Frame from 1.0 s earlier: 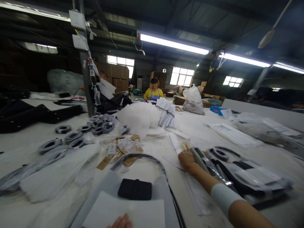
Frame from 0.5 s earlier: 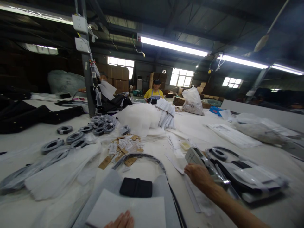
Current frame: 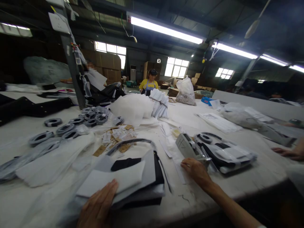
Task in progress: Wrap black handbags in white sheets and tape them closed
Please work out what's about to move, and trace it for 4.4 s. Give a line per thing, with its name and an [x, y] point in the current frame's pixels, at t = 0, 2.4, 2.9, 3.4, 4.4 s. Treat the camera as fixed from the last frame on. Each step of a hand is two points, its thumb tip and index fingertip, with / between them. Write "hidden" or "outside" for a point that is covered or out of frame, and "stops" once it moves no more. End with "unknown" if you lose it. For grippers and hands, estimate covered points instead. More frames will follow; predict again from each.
black handbag in white foam wrap: [123, 177] [122, 170] [130, 176] [130, 176] [124, 177]
white paper strip: [180, 167] hidden [150, 202] [150, 155] [149, 157]
left hand: [107, 205]/[114, 185] [110, 190]/[115, 174] [128, 193]/[136, 178] [132, 198]/[139, 182] [126, 200]/[131, 183]

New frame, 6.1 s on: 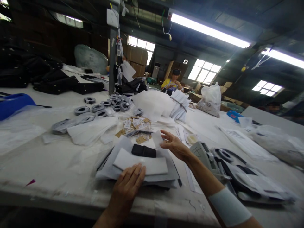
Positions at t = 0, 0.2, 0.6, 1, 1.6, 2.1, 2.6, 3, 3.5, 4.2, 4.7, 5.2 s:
white paper strip: [159, 141] [161, 148] [160, 159] [159, 161] [158, 159] [158, 159] [158, 160] [159, 159] [159, 160] [160, 162] stops
left hand: [140, 180]/[147, 168] [140, 180]/[146, 168] [141, 182]/[147, 169] [151, 188]/[152, 174] [156, 187]/[161, 173] [153, 182]/[162, 173] [153, 183]/[162, 174] [152, 182]/[162, 175] [158, 187]/[160, 177] [158, 184]/[159, 177] stops
right hand: [162, 146]/[160, 132] [162, 153]/[160, 145] [163, 175]/[157, 171] [163, 180]/[156, 176] [164, 187]/[158, 177] [151, 151]/[151, 151] [155, 152]/[154, 148] [159, 173]/[157, 161] [159, 186]/[158, 176] [168, 225]/[160, 216] outside [168, 225]/[159, 213]

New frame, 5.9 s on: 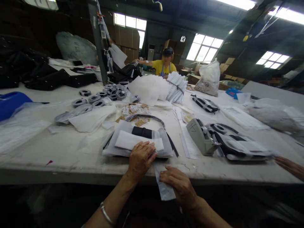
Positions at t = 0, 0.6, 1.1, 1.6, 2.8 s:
white paper strip: [164, 181] [156, 142] [156, 141] [156, 142] [158, 140]
right hand: [167, 181]/[159, 181] [162, 149]/[159, 151] [156, 143]/[155, 145] [156, 143]/[156, 143] unknown

